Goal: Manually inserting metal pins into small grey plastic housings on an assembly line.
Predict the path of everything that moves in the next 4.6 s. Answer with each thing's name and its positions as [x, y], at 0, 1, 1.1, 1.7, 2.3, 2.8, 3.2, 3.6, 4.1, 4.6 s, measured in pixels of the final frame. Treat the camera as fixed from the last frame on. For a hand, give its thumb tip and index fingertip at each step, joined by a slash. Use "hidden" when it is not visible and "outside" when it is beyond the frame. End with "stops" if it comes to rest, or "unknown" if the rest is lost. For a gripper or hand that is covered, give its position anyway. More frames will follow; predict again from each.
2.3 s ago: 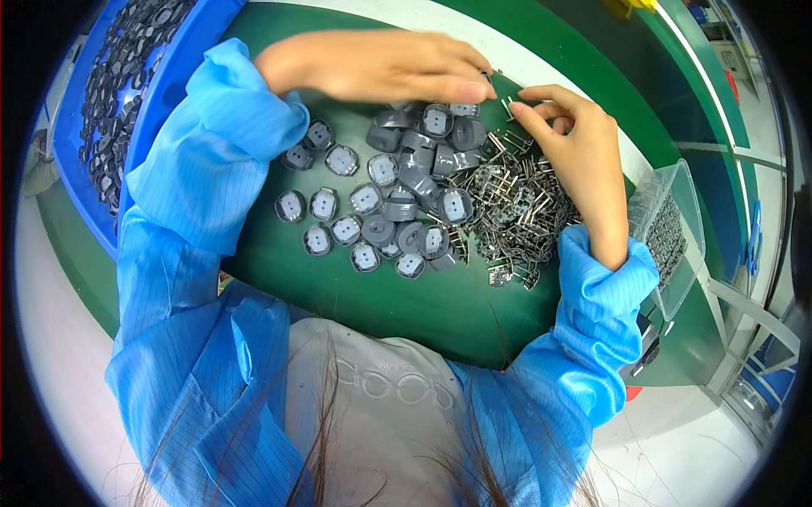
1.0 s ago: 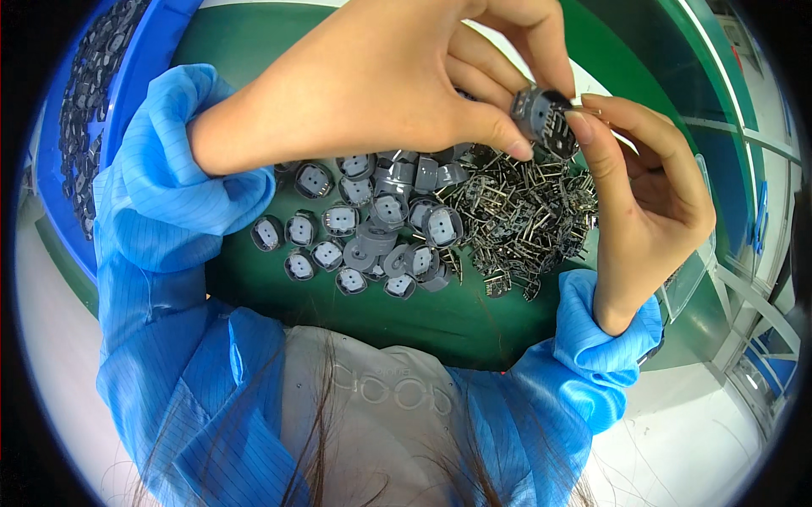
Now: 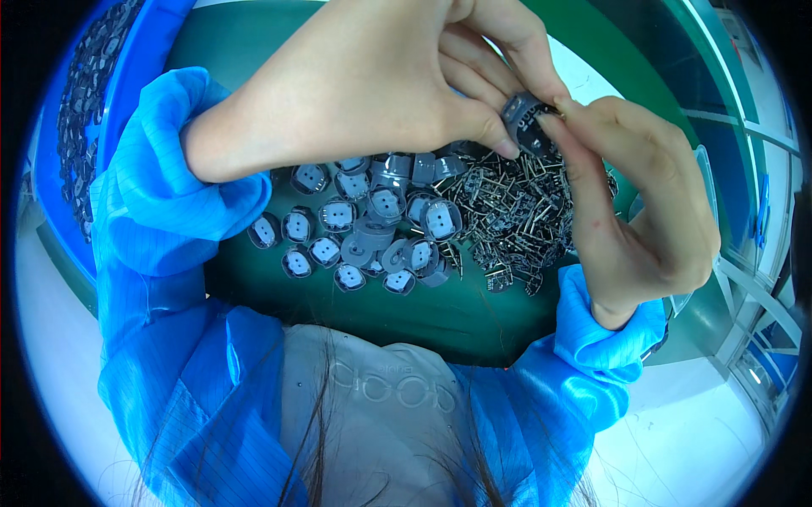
grey plastic housing: [524, 120] [537, 130] [537, 131] [531, 142] [524, 187] [580, 77] [550, 93] [538, 111] [571, 105] [510, 134]
small circuit board with metal pins: [540, 129] [552, 142] [552, 142] [549, 155] [541, 199] [598, 91] [544, 77] [534, 89] [503, 71] [474, 84]
left hand: [487, 128]/[546, 100] [494, 121]/[561, 117] [496, 126]/[561, 119] [483, 158]/[542, 119] [536, 172]/[550, 153] [633, 98]/[625, 40] [512, 134]/[556, 77] [498, 116]/[541, 90] [543, 144]/[587, 73] [513, 130]/[537, 121]
right hand: [551, 131]/[570, 113] [544, 141]/[542, 85] [541, 142]/[541, 87] [555, 165]/[497, 105] [542, 192]/[486, 121] [555, 180]/[633, 57] [529, 124]/[576, 70] [529, 140]/[550, 94] [540, 147]/[598, 75] [588, 126]/[583, 99]

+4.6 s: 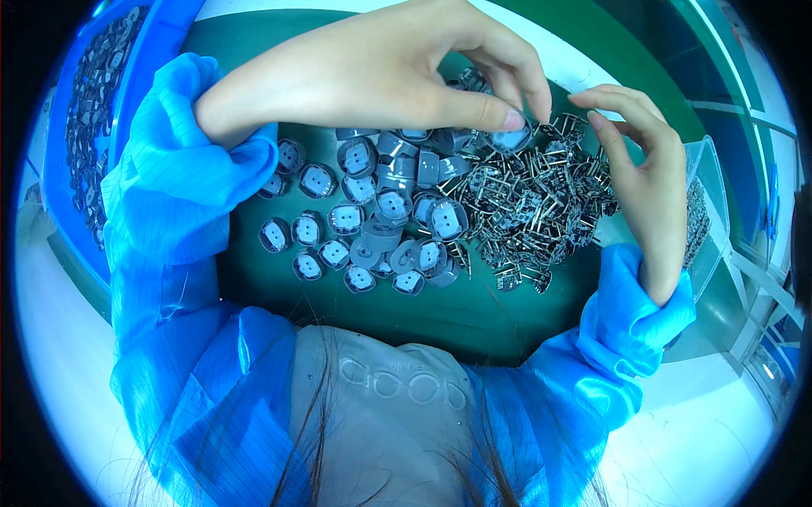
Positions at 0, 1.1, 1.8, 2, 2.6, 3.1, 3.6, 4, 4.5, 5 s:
grey plastic housing: [510, 133] [535, 93] [520, 111] [554, 117] [534, 122] [540, 119] [558, 102] [553, 102] hidden hidden
small circuit board with metal pins: hidden [550, 132] [596, 132] [580, 136] [547, 129] [553, 130] [571, 112] [566, 110] hidden hidden
small circuit board with metal pins: hidden hidden hidden hidden hidden hidden hidden hidden [537, 133] [572, 120]
left hand: [512, 128]/[536, 119] [527, 137]/[567, 86] [525, 156]/[557, 95] [521, 149]/[549, 95] [513, 160]/[537, 105] [500, 121]/[545, 101] [529, 103]/[570, 92] [506, 107]/[569, 90] outside [443, 124]/[483, 106]
right hand: [591, 121]/[584, 94] [590, 139]/[568, 111] [599, 133]/[596, 97] [575, 141]/[580, 104] [557, 119]/[578, 99] [541, 128]/[525, 81] [559, 120]/[543, 71] [550, 116]/[537, 57] [540, 133]/[539, 117] [567, 133]/[552, 98]

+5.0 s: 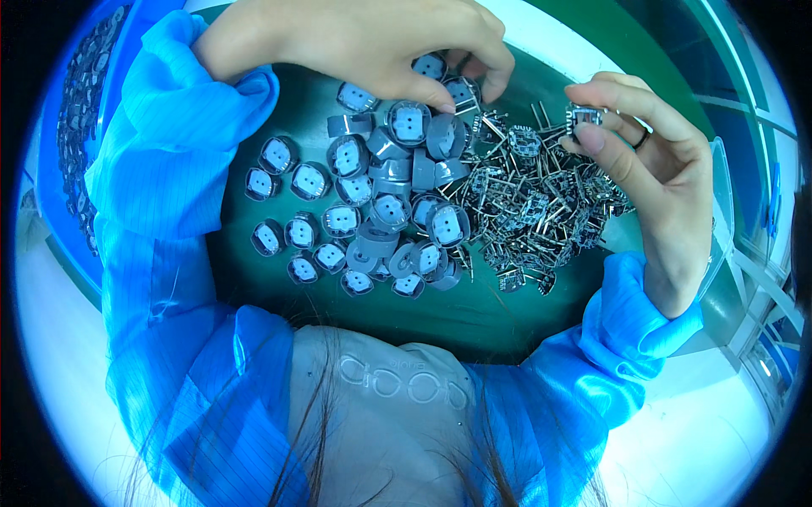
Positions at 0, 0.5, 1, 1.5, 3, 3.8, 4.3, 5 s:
grey plastic housing: [429, 66] [457, 64] [487, 64] [542, 111] [541, 132] [543, 128] [539, 151] hidden
small circuit board with metal pins: [585, 119] [570, 135] [549, 161] [562, 132] [557, 144] [558, 139] [555, 157] hidden
small circuit board with metal pins: [467, 98] [489, 98] [526, 110] stops
left hand: [444, 118]/[487, 99] [450, 117]/[492, 98] [460, 95]/[501, 70] [502, 139]/[542, 89] [508, 140]/[535, 105] [497, 139]/[535, 105] [552, 145]/[574, 112] outside
right hand: [579, 133]/[564, 94] [569, 129]/[564, 97] [561, 156]/[575, 134] [576, 128]/[593, 101] [581, 132]/[597, 104] [581, 132]/[609, 92] [532, 142]/[532, 71] [541, 114]/[547, 79]

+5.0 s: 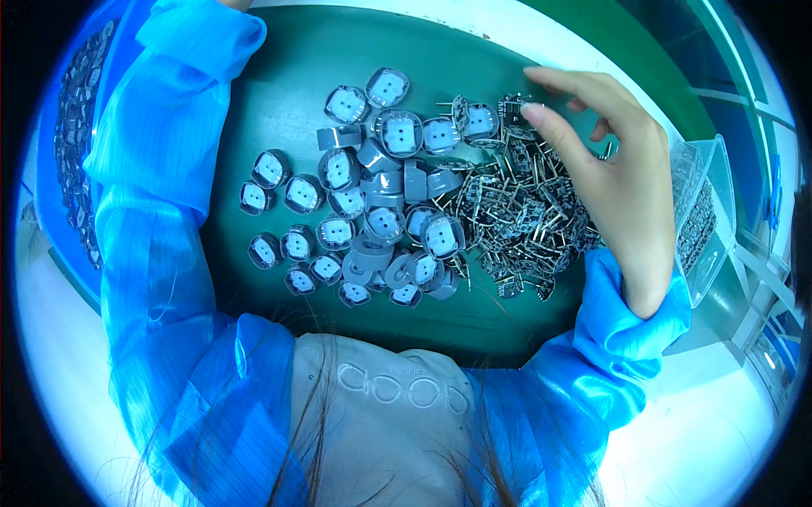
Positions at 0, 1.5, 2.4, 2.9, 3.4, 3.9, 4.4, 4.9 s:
grey plastic housing: [387, 87] [526, 125] [531, 155] hidden hidden hidden hidden hidden
small circuit board with metal pins: [514, 112] [545, 139] [546, 162] hidden hidden hidden hidden hidden
grey plastic housing: [400, 134] [400, 134] [400, 134] [400, 134] [424, 139] [517, 93] [528, 108] [514, 122]
small circuit board with metal pins: hidden hidden hidden [508, 137] [560, 138] [557, 143] [548, 121] [532, 129]
left hand: outside [490, 166]/[540, 110] [517, 122]/[577, 116] outside [405, 155]/[427, 105] [474, 159]/[517, 121] [462, 167]/[502, 124] [446, 155]/[488, 120]
right hand: [532, 115]/[537, 80] [554, 132]/[564, 112] [525, 161]/[523, 91] [523, 142]/[514, 109] [556, 154]/[543, 121] [564, 133]/[573, 109] [584, 116]/[598, 97] [536, 112]/[511, 65]

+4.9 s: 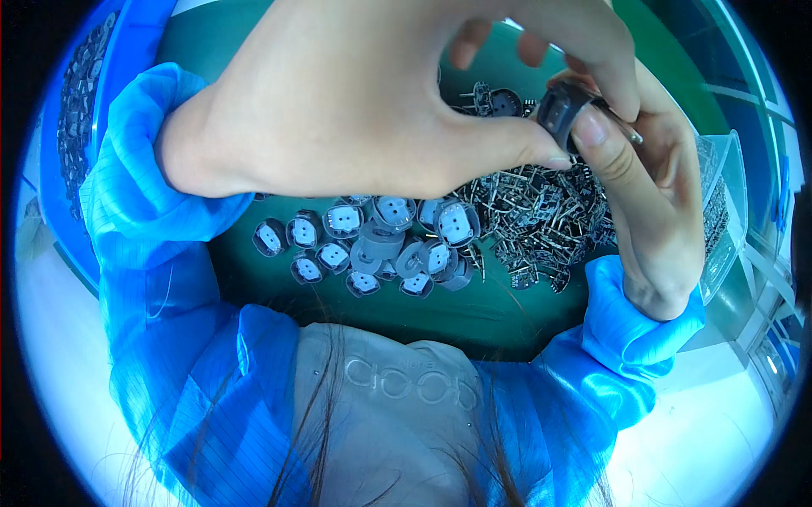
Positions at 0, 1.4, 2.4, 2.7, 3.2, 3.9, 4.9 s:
grey plastic housing: hidden [441, 90] [550, 71] [576, 87] [607, 92] hidden hidden
small circuit board with metal pins: [480, 99] [518, 118] [565, 98] [598, 105] [638, 112] hidden hidden
grey plastic housing: [504, 104] [504, 104] [504, 104] [504, 104] [504, 104] [504, 104] [521, 110]
left hand: [495, 145]/[545, 112] [407, 109]/[476, 50] [522, 88]/[556, 48] [542, 118]/[567, 66] [562, 125]/[611, 72] outside [489, 126]/[517, 91]
right hand: [588, 108]/[554, 57] [529, 132]/[514, 97] [582, 92]/[593, 64] [607, 89]/[632, 74] [621, 138]/[623, 79] [558, 120]/[573, 89] [590, 145]/[580, 123]

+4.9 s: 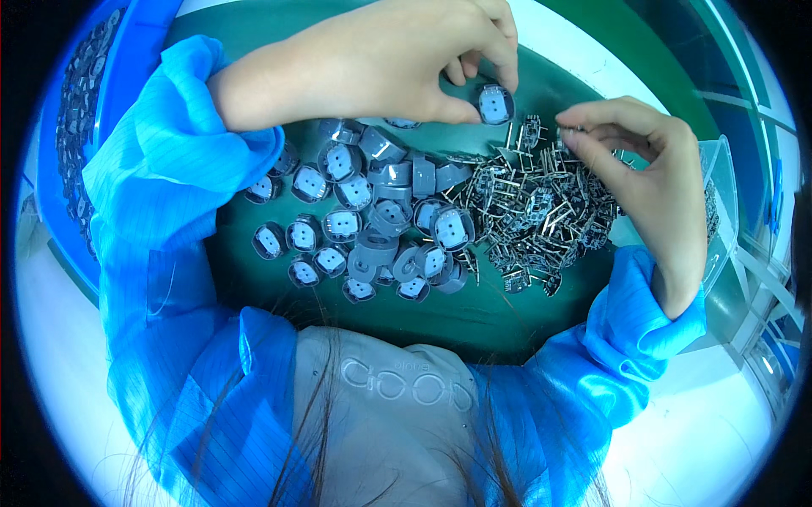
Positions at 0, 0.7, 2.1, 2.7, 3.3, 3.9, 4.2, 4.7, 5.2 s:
grey plastic housing: [495, 104] [528, 100] hidden hidden hidden hidden hidden hidden hidden
small circuit board with metal pins: [566, 137] [553, 111] hidden hidden hidden hidden hidden hidden hidden
grey plastic housing: [402, 120] [402, 120] [402, 120] [503, 76] [558, 93] [516, 102] [561, 113] [565, 108] [547, 92]
small circuit board with metal pins: hidden hidden [514, 134] [551, 73] [575, 110] [533, 111] [575, 125] [581, 121] [557, 107]
left hand: [469, 125]/[497, 90] [508, 149]/[512, 85] outside [490, 114]/[545, 60] [503, 145]/[545, 78] [473, 152]/[496, 94] [563, 108]/[619, 85] [516, 103]/[575, 96] [514, 86]/[554, 66]
right hand: [572, 143]/[561, 121] [574, 105]/[589, 79] [529, 131]/[546, 119] [552, 107]/[556, 67] [589, 98]/[613, 60] [556, 89]/[566, 45] [576, 121]/[529, 62] [570, 130]/[530, 73] [556, 110]/[526, 68]

